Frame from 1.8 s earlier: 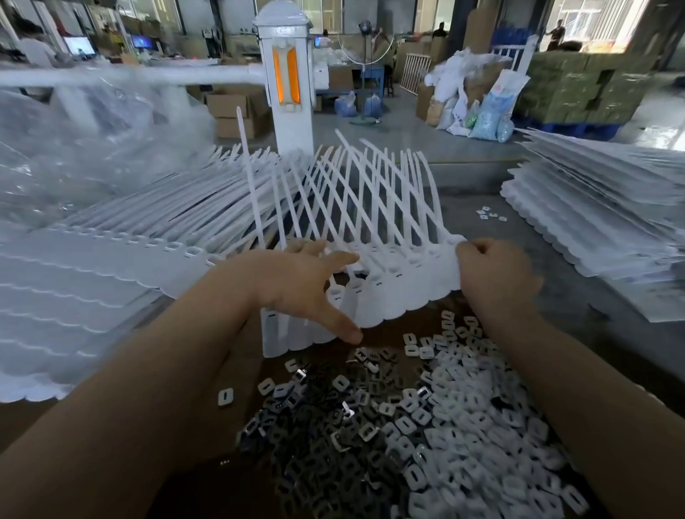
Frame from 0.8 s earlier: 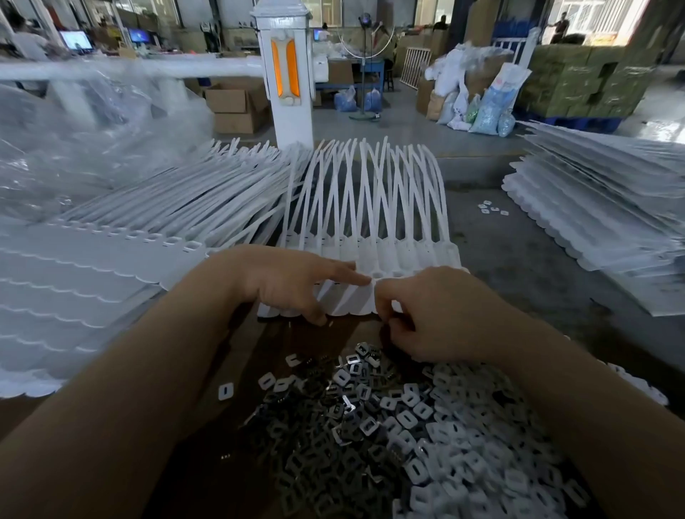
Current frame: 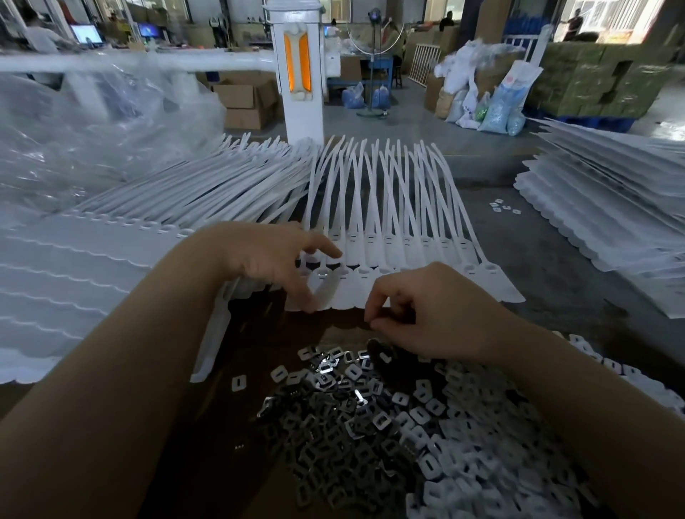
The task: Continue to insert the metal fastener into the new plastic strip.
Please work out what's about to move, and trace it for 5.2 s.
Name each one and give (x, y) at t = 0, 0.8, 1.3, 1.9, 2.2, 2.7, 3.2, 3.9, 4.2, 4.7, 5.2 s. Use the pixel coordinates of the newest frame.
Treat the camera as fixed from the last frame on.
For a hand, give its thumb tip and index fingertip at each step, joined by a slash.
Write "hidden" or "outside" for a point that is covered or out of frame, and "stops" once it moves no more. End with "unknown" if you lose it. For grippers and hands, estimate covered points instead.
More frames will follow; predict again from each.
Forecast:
white plastic strip of seal ties: (369, 284) (396, 279) (375, 302) stops
small metal fastener: hidden (327, 353) (367, 274) (369, 272) (369, 270) (314, 267) (310, 276) stops
left hand: (318, 311)/(346, 254) (317, 327)/(362, 273) (362, 271)/(367, 271) (362, 272)/(366, 274) (369, 265)/(367, 273) (306, 261)/(309, 271) (304, 271)/(299, 281) (313, 272)/(297, 286) (311, 272)/(297, 286) (309, 273)/(299, 287) (305, 267)/(298, 278)
right hand: (372, 321)/(366, 320) (336, 344)/(328, 345) (368, 267)/(369, 273) (371, 269)/(370, 273) (370, 271)/(370, 274) (374, 270)/(368, 271) stops

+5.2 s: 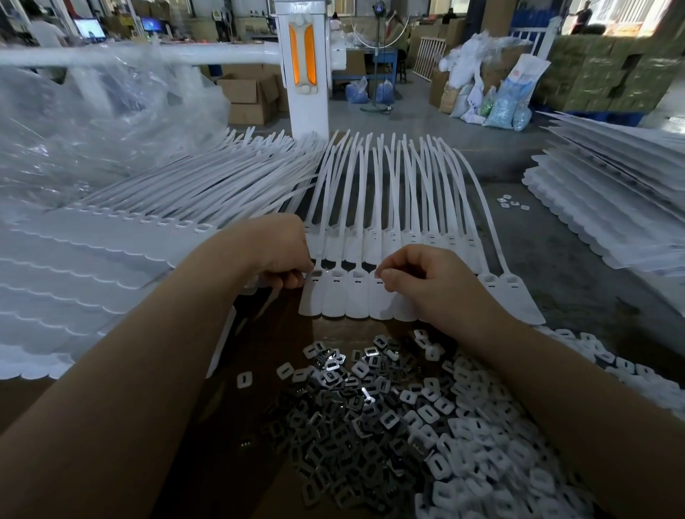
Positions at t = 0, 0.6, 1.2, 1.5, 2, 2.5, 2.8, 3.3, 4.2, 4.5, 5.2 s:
small metal fastener: hidden (384, 345) (381, 266) (383, 260) (391, 262) (387, 263) (348, 258) (337, 272) stops
left hand: (311, 263)/(304, 274) (383, 343)/(393, 331) (384, 270)/(378, 270) (381, 263)/(384, 259) (389, 268)/(392, 254) (385, 254)/(382, 261) (348, 250)/(344, 259) (343, 266)/(337, 266) (343, 269)/(337, 266) (344, 269)/(338, 271) (341, 271)/(334, 272)
right hand: (382, 268)/(375, 269) (389, 261)/(381, 263) (385, 261)/(381, 266) (384, 255)/(381, 265) (396, 259)/(389, 264) (391, 258)/(386, 266) (391, 256)/(383, 261) (389, 259)/(380, 262) stops

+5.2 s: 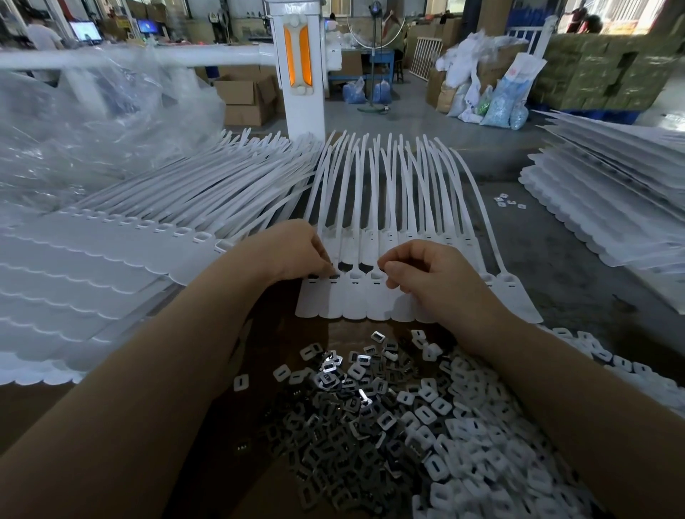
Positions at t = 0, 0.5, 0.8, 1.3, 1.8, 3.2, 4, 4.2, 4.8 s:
small white plastic cap: (418, 335) (418, 337) (422, 339) (320, 247) (314, 272) hidden hidden hidden hidden
left hand: (339, 271)/(331, 272) (417, 324)/(434, 318) (420, 333)/(430, 328) (327, 245)/(325, 245) (318, 264)/(317, 264) (418, 320)/(420, 317) (434, 358)/(434, 347) (433, 360)/(427, 348) (406, 330)/(414, 325)
right hand: (386, 263)/(377, 263) (403, 249)/(391, 248) (403, 249)/(391, 248) (398, 255)/(386, 256) (397, 256)/(384, 256) (399, 251)/(389, 252) stops

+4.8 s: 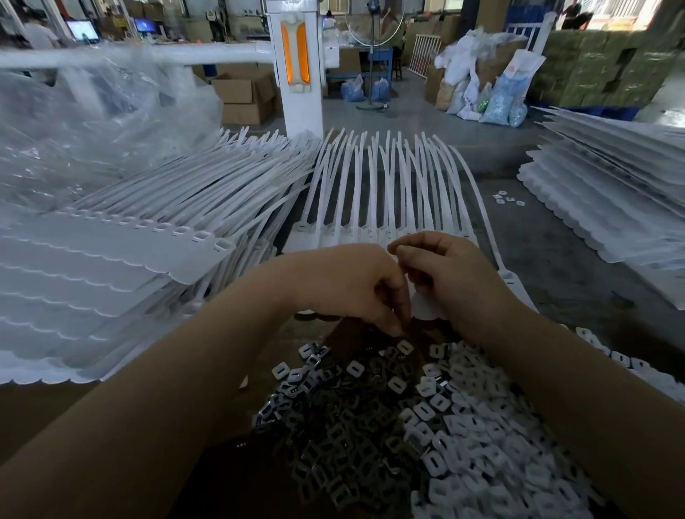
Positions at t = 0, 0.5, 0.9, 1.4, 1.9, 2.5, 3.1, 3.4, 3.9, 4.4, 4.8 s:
small white plastic cap: (406, 347) (404, 350) (403, 353) (380, 263) (334, 257) (335, 272) (333, 272) (335, 273) hidden hidden hidden
small metal fastener: hidden hidden hidden hidden (368, 331) (368, 331) (368, 331) (368, 331) (367, 332) (370, 286) (375, 272)
left hand: (404, 329)/(412, 324) (422, 348)/(412, 349) (413, 340)/(411, 341) (372, 258)/(376, 261) (334, 248)/(335, 250) (337, 264)/(341, 266) (332, 270)/(329, 270) (340, 271)/(327, 261) (340, 271)/(337, 264) (341, 264)/(339, 261) (374, 264)/(374, 276)
right hand: (398, 250)/(387, 250) (397, 251)/(387, 250) (398, 250)/(387, 250) (385, 253)/(381, 260) (384, 256)/(381, 264) (383, 257)/(380, 263) (384, 257)/(381, 264) (382, 260)/(379, 266) (362, 343)/(363, 325) (371, 280)/(368, 282) (381, 271)/(379, 273)

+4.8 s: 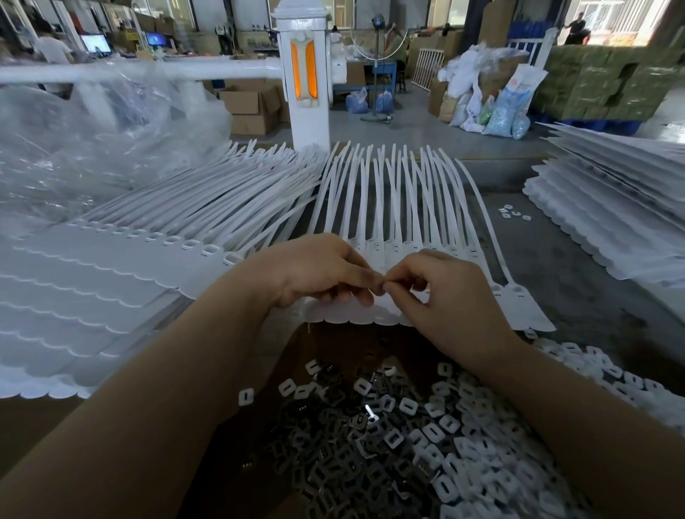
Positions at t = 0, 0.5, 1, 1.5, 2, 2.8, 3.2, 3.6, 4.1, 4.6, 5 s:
small metal fastener: (382, 286) (383, 280) (383, 281) (359, 282) (358, 287) stops
small white plastic cap: hidden hidden hidden hidden hidden hidden (362, 386) (360, 384) (364, 338) (371, 306) (380, 280)
left hand: (382, 278)/(382, 289) (377, 285)/(381, 281) (381, 278)/(380, 280) (361, 272)/(360, 278) (367, 281)/(361, 283) (365, 285)/(356, 285) (365, 285)/(355, 285) (365, 285)/(355, 285) (360, 282)/(355, 284) (365, 270)/(365, 273) (376, 277)/(382, 281)
right hand: (389, 285)/(387, 287) (384, 281)/(383, 273) (385, 281)/(387, 280) (372, 314)/(361, 311) (370, 318)/(358, 313) (381, 341)/(376, 336) (365, 359)/(350, 348) (354, 392)/(338, 371) (362, 337)/(361, 332) (370, 313)/(368, 304) (381, 282)/(383, 280)

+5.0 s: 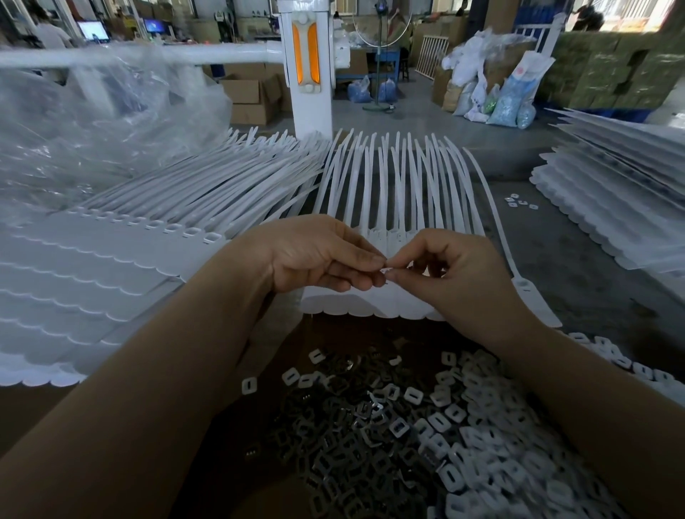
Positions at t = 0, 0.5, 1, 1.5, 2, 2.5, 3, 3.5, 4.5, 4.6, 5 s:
small white plastic cap: (385, 270) (382, 263) (365, 269) (363, 277) (362, 280) hidden hidden hidden hidden hidden hidden
small metal fastener: hidden hidden hidden hidden hidden hidden hidden (361, 375) (396, 255) (392, 254) (391, 259)
left hand: (382, 266)/(388, 270) (379, 268)/(379, 261) (367, 262)/(368, 268) (369, 273)/(369, 273) (367, 275)/(361, 272) (370, 275)/(362, 271) (369, 277)/(361, 275) (370, 275)/(362, 274) (396, 256)/(395, 267) (392, 253)/(392, 265) (394, 260)/(392, 269)
right hand: (386, 271)/(389, 269) (386, 276)/(394, 260) (389, 289)/(386, 279) (388, 289)/(386, 280) (388, 288)/(385, 280) (368, 341)/(363, 334) (360, 372)/(349, 364) (358, 377)/(346, 368) (400, 255)/(397, 247) (398, 256)/(393, 248) (395, 258)/(390, 247)

